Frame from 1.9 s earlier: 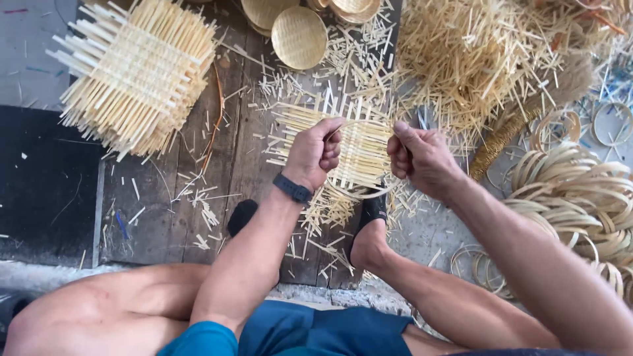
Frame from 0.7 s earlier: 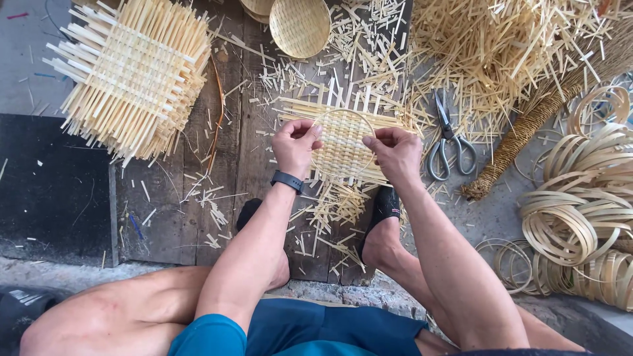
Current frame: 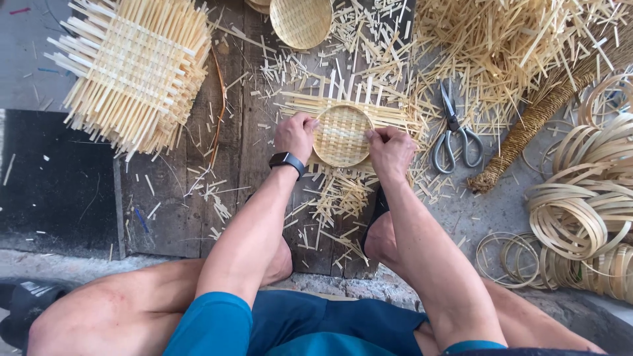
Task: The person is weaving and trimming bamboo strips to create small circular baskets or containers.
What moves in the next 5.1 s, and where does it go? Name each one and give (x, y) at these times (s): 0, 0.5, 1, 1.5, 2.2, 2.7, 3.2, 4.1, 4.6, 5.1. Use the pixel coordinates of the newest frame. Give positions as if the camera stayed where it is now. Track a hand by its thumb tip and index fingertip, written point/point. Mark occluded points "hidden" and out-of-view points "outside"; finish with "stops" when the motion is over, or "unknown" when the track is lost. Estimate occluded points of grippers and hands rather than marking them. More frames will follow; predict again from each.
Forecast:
woven bamboo mat: (342, 133) (342, 133) (342, 133) (342, 133) (342, 146) (342, 134) (338, 141) (339, 144) (397, 142) (377, 96)
bamboo hoop: (342, 135) (341, 142) (343, 144) (345, 152) (347, 152) (345, 146) (341, 151) (341, 142) hidden hidden
round wooden mold with block base: hidden hidden hidden hidden hidden hidden hidden hidden (342, 137) (362, 136)
metal scissors: (453, 124) (453, 124) (453, 124) (453, 124) (453, 124) (453, 124) (453, 124) (453, 124) (474, 119) (470, 137)
left hand: (316, 121)/(311, 125) (317, 127)/(314, 127) (316, 126)/(312, 128) (319, 130)/(317, 131) (341, 113)/(345, 114) (347, 110)/(341, 115) (344, 108)/(336, 113) (337, 117)/(330, 103) (331, 167)/(335, 167) (366, 159)/(363, 124)
right hand: (369, 133)/(375, 132) (369, 139)/(375, 136) (366, 141)/(373, 138) (371, 145)/(371, 143) (358, 156)/(361, 160) (358, 116)/(357, 115) (366, 115)/(371, 120) (431, 90)/(436, 88) (445, 166)/(458, 154) (441, 178)/(449, 167)

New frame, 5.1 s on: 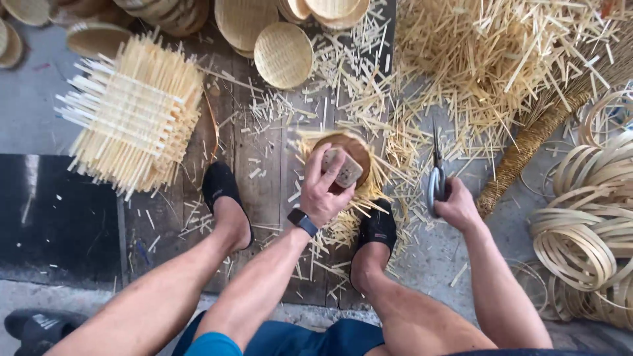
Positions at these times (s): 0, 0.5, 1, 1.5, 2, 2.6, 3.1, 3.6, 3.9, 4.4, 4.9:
woven bamboo mat: (315, 143) (329, 144) (342, 136) (360, 147) (315, 154) (318, 138) (341, 135) (348, 140) hidden hidden hidden
metal scissors: (437, 166) (389, 174) (395, 167) (401, 166) (398, 169) (394, 164) stops
left hand: (350, 184)/(339, 154) (350, 190)/(354, 160) (356, 185)/(341, 147) (343, 186)/(354, 157) (360, 191)/(350, 163) (351, 185)/(334, 151) (349, 182)/(345, 156) (344, 180)/(332, 145) (354, 185)/(339, 147) (356, 185)/(350, 152) (351, 183)/(349, 147)
right hand: (434, 198)/(444, 186) (399, 190)/(417, 177) (412, 180)/(424, 171) (418, 177)/(430, 171) (407, 179)/(425, 167) (407, 180)/(423, 166) (399, 179)/(419, 163) (390, 181)/(416, 164) (407, 179)/(420, 168) (404, 176)/(421, 165) (403, 174)/(421, 164)

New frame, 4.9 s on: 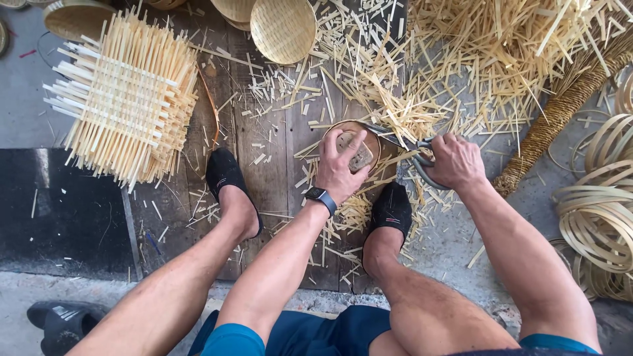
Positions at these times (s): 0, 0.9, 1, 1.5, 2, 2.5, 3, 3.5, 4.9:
bamboo hoop: (351, 148) (362, 159) (368, 162) (361, 156) (358, 155) (355, 153) (363, 149) (348, 159) hidden
round wooden mold with block base: (355, 150) (363, 165) (367, 169) (363, 156) (359, 152) (357, 152) (366, 167) (377, 174) (353, 160)
metal scissors: (408, 144) (468, 131) stops
left hand: (366, 166)/(363, 128) (353, 135)/(353, 130) (362, 137)/(364, 129) (340, 134)/(341, 129) (337, 160)/(339, 161) (336, 164)/(340, 159) (351, 140)/(351, 138) (343, 133)/(343, 129) (212, 114)/(176, 79)
right hand: (422, 155)/(441, 144) (430, 162)/(451, 142) (402, 161)/(412, 144) (388, 160)/(383, 163) (384, 157)/(385, 158) (379, 161)/(383, 163) (358, 167)/(383, 158) (380, 175)/(387, 161) (368, 170)/(364, 155)

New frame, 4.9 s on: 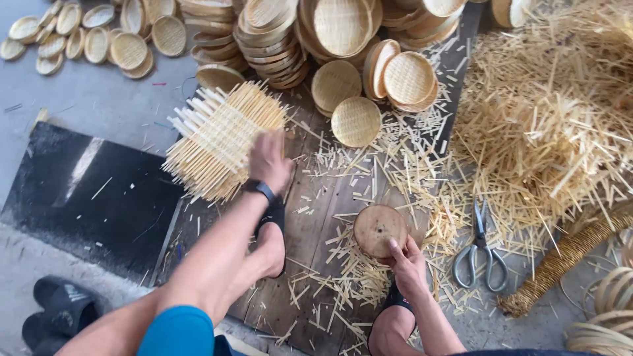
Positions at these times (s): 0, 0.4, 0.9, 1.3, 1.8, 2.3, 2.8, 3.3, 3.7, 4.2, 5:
woven bamboo mat: (226, 136) (227, 119) (347, 110) (378, 226) (380, 218) (382, 217) (383, 217) (383, 216) (385, 216) (386, 204) (387, 207)
bunch of bamboo hoops: hidden hidden hidden hidden hidden hidden hidden hidden hidden outside (526, 308)
left hand: (289, 160)/(280, 130) (236, 144)/(238, 141) (329, 161)/(332, 157) (361, 262)/(368, 252) (361, 242)/(358, 240) (366, 243)/(363, 242) (368, 244)/(366, 243) (368, 243)/(365, 242) (369, 242)/(365, 240) (374, 230)/(371, 230) (386, 275)/(385, 266)
right hand: (392, 241)/(391, 230) (395, 242)/(393, 232) (437, 237)/(417, 231) (408, 248)/(411, 241) (410, 234)/(412, 226) (410, 232)/(414, 223) (414, 234)/(417, 225) (413, 233)/(416, 223) (416, 232)/(417, 225) outside (516, 342)/(529, 336)

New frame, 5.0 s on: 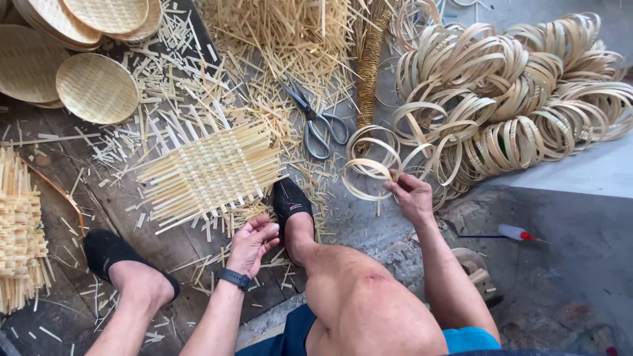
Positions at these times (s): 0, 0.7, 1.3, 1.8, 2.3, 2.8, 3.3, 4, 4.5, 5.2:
woven bamboo mat: (211, 172) (211, 172) (211, 172) (211, 172) (211, 172) (211, 172) (211, 172) (211, 172) (211, 172) (225, 188)
bamboo hoop: (368, 180) (378, 160) (268, 225) (246, 216) (238, 203) (224, 196) (213, 186) (219, 184) (225, 192) (225, 190)
bunch of bamboo hoops: (376, 153) (409, 131) (372, 173) stops
left hand: (273, 227)/(267, 218) (309, 184)/(308, 167) (220, 181)/(257, 189) (184, 176)/(224, 193) (195, 180)/(205, 194) (166, 180)/(180, 188) (183, 195)/(180, 195) (195, 194)/(187, 193) (195, 199)/(186, 198) (216, 161)/(217, 161)
right hand: (386, 183)/(390, 170) (443, 143)/(427, 159) (258, 199)/(247, 192) (220, 191)/(222, 169) (263, 155)/(259, 183) (252, 176)/(251, 176) (236, 171)/(239, 163) (241, 170)/(244, 164) (243, 175)/(247, 167) (237, 187)/(246, 194)

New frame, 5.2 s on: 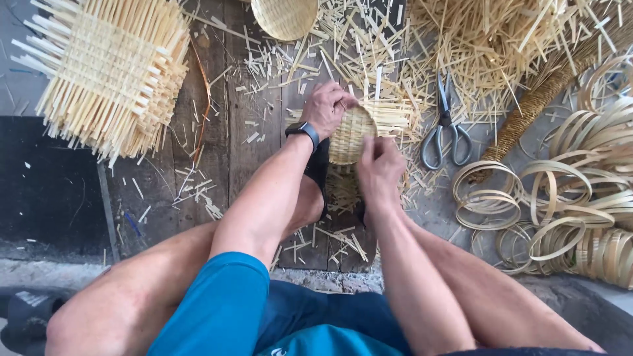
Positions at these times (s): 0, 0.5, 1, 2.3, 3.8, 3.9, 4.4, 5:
metal scissors: (445, 119) (445, 119) (445, 119) (445, 119) (438, 136) (437, 151) (402, 139) (407, 139)
woven bamboo mat: (350, 132) (352, 131) (356, 138) (349, 146) (354, 99) (355, 102) (376, 91) (390, 92)
bamboo hoop: (348, 133) (348, 135) (348, 143) (343, 147) hidden hidden hidden hidden
left hand: (353, 105)/(353, 105) (356, 105)/(354, 105) (355, 102)/(354, 97) (333, 116)/(323, 109) (362, 158)/(355, 113) (368, 153)/(366, 108) (364, 146)/(353, 109) (354, 145)/(363, 109)
right hand: (367, 136)/(367, 146) (343, 160)/(338, 171) (356, 160)/(351, 173) (331, 108)/(344, 109) (427, 162)/(424, 157) (415, 176)/(430, 175) (409, 158)/(427, 149) (408, 153)/(429, 145)

